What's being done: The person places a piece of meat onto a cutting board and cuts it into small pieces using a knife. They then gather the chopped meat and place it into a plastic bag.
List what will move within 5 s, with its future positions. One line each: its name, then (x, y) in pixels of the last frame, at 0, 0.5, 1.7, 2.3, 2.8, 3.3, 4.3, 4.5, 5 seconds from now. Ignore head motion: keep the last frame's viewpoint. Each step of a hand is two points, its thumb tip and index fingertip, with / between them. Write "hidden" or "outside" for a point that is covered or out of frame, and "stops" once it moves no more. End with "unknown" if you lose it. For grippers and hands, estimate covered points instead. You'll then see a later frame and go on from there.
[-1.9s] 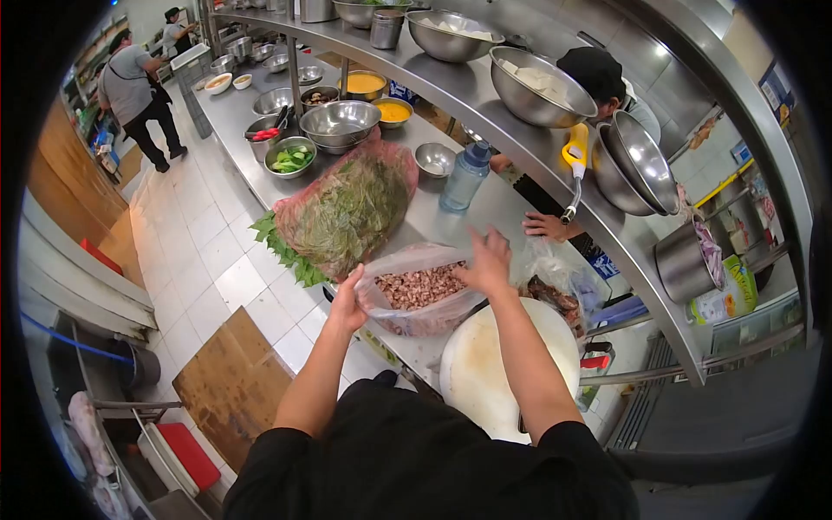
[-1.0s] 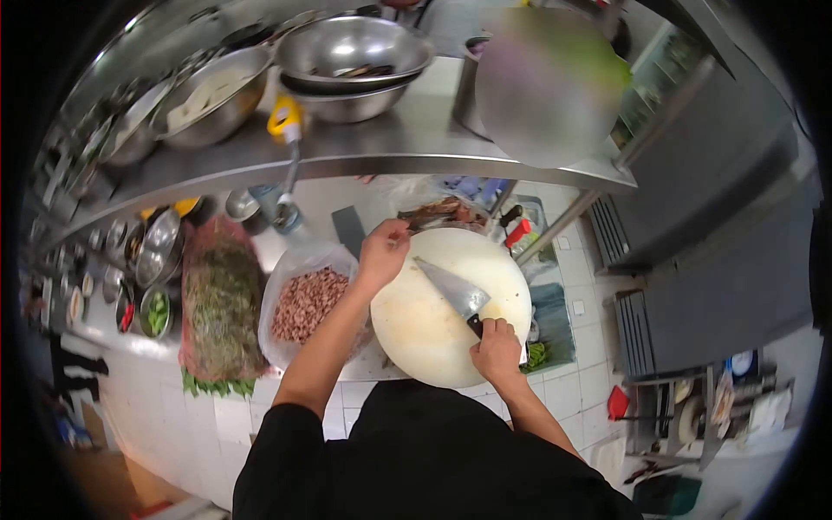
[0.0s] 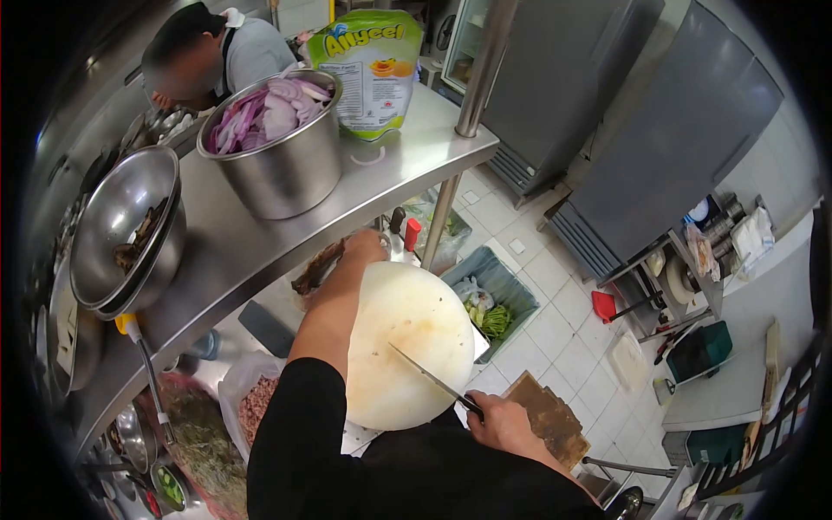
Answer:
kitchen knife with black handle: (438, 381) (440, 381) (465, 350) (426, 351) (458, 337) (449, 357) (450, 359) (444, 358) (440, 362)
long strip of cured meat: hidden (333, 264) (432, 396) (405, 391) (403, 391) stops
left hand: (384, 252)/(380, 239) (340, 239)/(338, 231) (434, 394)/(424, 384) (409, 378)/(401, 377) (423, 375)/(420, 370) (434, 374)/(432, 361) (426, 376)/(425, 365) (426, 375)/(425, 365) (410, 377)/(408, 368)
right hand: (469, 411)/(472, 394) (471, 409)/(473, 391) (512, 354)/(485, 334) (463, 359)/(435, 338) (499, 345)/(488, 327) (491, 353)/(487, 341) (491, 352)/(485, 346) (488, 348)/(481, 343) (476, 361)/(477, 348)

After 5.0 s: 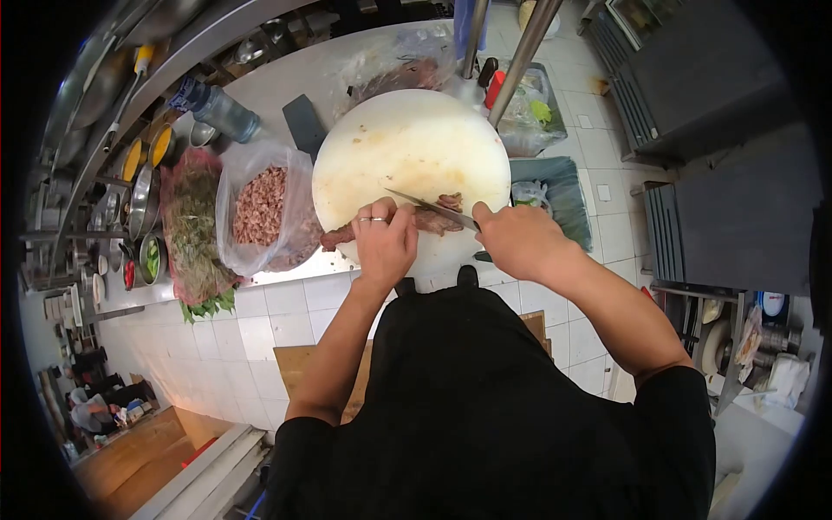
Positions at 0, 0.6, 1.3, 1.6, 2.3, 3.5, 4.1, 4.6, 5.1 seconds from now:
kitchen knife with black handle: (445, 212) (448, 220) (433, 215) (421, 209) (408, 209) (396, 209) (394, 215) (410, 210) (418, 229)
long strip of cured meat: (393, 220) (388, 222) (385, 220) (384, 221) (381, 222) (373, 216) (373, 217) (381, 220) (396, 217)
left hand: (408, 216)/(410, 204) (406, 218)/(408, 211) (400, 221)/(403, 209) (400, 220)/(400, 210) (389, 220)/(389, 206) (377, 219)/(377, 209) (371, 221)/(371, 213) (400, 228)/(399, 217) (384, 230)/(386, 220)
right hand: (485, 235)/(495, 223) (492, 241)/(491, 225) (488, 233)/(484, 216) (461, 222)/(462, 204) (442, 220)/(452, 204) (453, 223)/(439, 193) (437, 228)/(434, 197) (441, 230)/(452, 211) (460, 250)/(470, 230)

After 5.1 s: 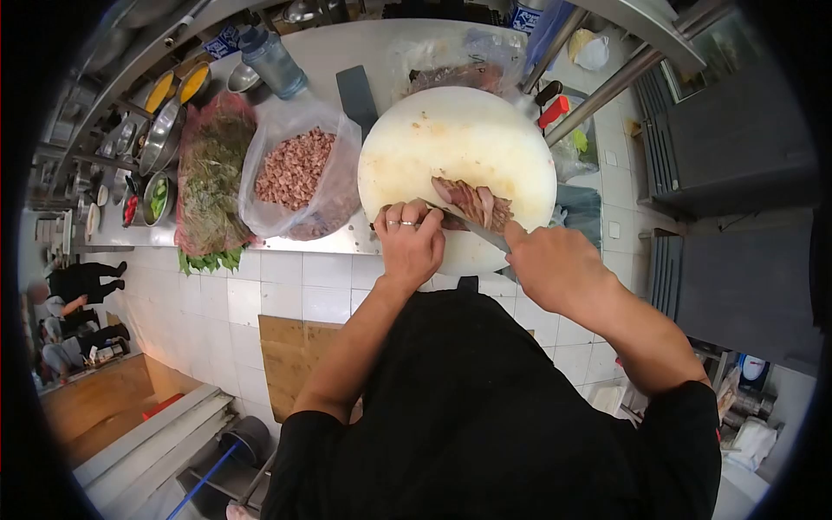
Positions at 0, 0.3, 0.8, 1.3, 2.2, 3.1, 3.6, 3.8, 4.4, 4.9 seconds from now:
kitchen knife with black handle: (477, 230) (461, 213) (452, 215) (441, 212) (433, 212) (418, 209) (409, 208) (409, 212) (411, 217) (454, 249)
long strip of cured meat: (449, 212) (448, 212) (444, 210) (442, 208) (434, 206) (422, 213) (411, 201) stops
left hand: (433, 223)/(439, 213) (434, 224)/(436, 214) (428, 221)/(429, 214) (420, 215)/(422, 210) (404, 214)/(405, 208) (396, 216)/(398, 209) (379, 214)/(379, 204) (387, 219)/(389, 212) (373, 226)/(365, 223) (520, 141)/(506, 93)
right hand: (515, 260)/(526, 243) (493, 231)/(505, 214) (485, 231)/(495, 214) (473, 229)/(485, 207) (470, 233)/(481, 212) (453, 219)/(455, 192) (442, 227)/(441, 190) (444, 221)/(433, 176) (444, 233)/(447, 205) (478, 262)/(490, 263)

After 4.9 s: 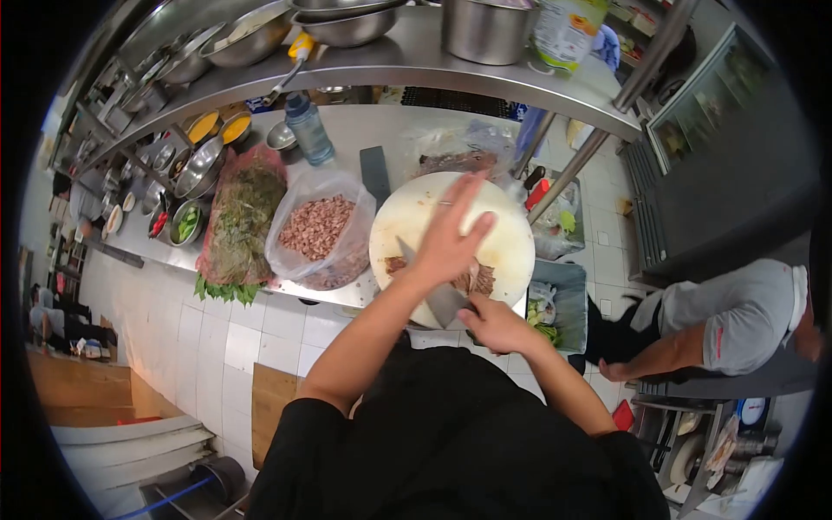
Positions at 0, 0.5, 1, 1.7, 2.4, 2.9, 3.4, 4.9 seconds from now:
kitchen knife with black handle: (442, 300) (514, 284) (498, 302) (518, 260) (503, 258) (494, 261) (486, 261) (479, 261)
left hand: (490, 212)/(482, 177) (475, 292)/(474, 249) (473, 289)/(476, 261) (476, 265)/(474, 242) (481, 263)/(480, 259) (481, 260)/(478, 257) (465, 260)/(466, 256) (455, 265)/(458, 254)
right hand: (460, 311)/(471, 314) (532, 317)/(541, 310) (515, 323)/(514, 318) (530, 300)/(540, 292) (534, 276)/(532, 269) (524, 285)/(522, 276) (519, 282)/(517, 276) (517, 285)/(516, 277)

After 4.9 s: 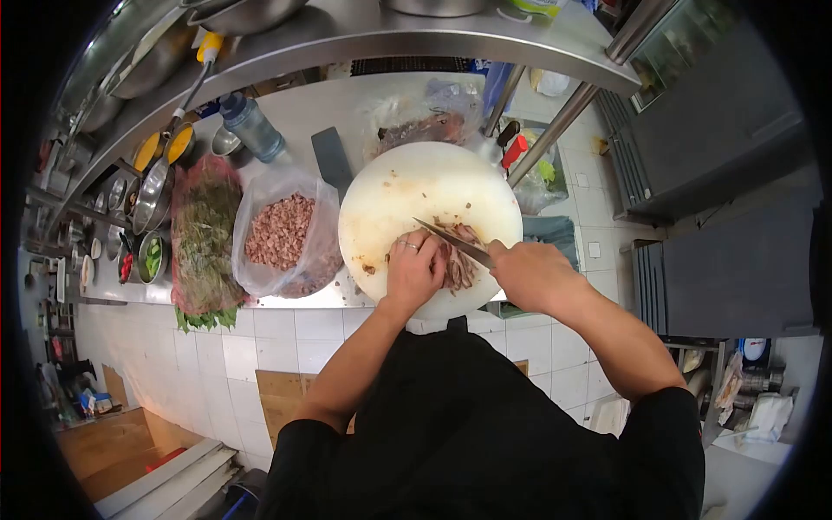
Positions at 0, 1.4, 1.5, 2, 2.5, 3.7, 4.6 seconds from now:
kitchen knife with black handle: (464, 247) (457, 239) (457, 242) (442, 244) (440, 247) (447, 245) (450, 262)
left hand: (437, 251)/(438, 238) (435, 248)/(433, 240) (429, 246)/(426, 238) (430, 247)/(428, 240) (427, 248)/(424, 242) (426, 251)/(423, 246) (425, 259)/(423, 251)
right hand: (510, 269)/(507, 259) (487, 259)/(495, 247) (492, 268)/(501, 256) (479, 261)/(483, 249) (480, 272)/(483, 262) (475, 259)/(486, 250) (492, 282)/(490, 268)

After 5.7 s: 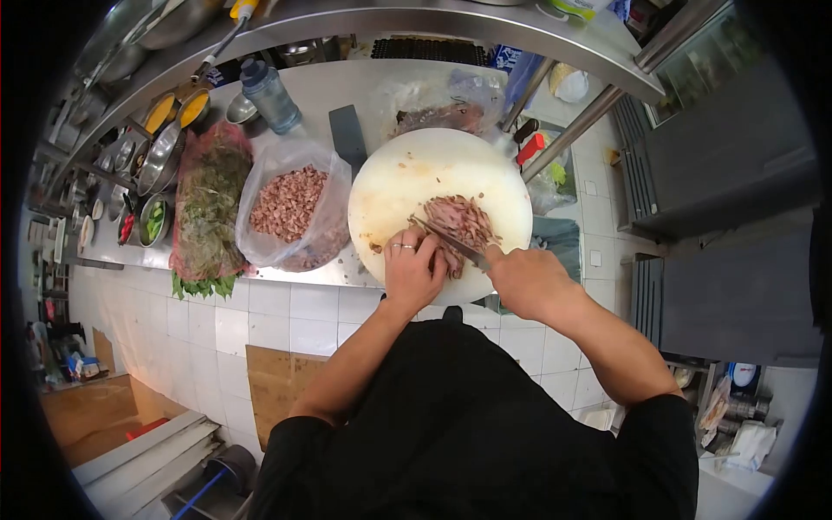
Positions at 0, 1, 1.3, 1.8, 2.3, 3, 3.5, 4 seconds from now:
kitchen knife with black handle: (462, 247) (459, 244) (455, 252) (456, 251) (446, 237) (426, 228) (426, 227) (436, 238)
left hand: (439, 250)/(437, 236) (438, 251)/(435, 242) (433, 250)/(431, 240) (432, 250)/(431, 241) (423, 248)/(421, 238) stops
right hand: (497, 274)/(503, 260) (483, 260)/(494, 254) (492, 281)/(493, 270) (494, 272)/(494, 264) (478, 262)/(480, 245) (455, 253)/(462, 241) (458, 247)/(463, 232) (477, 262)/(479, 249)

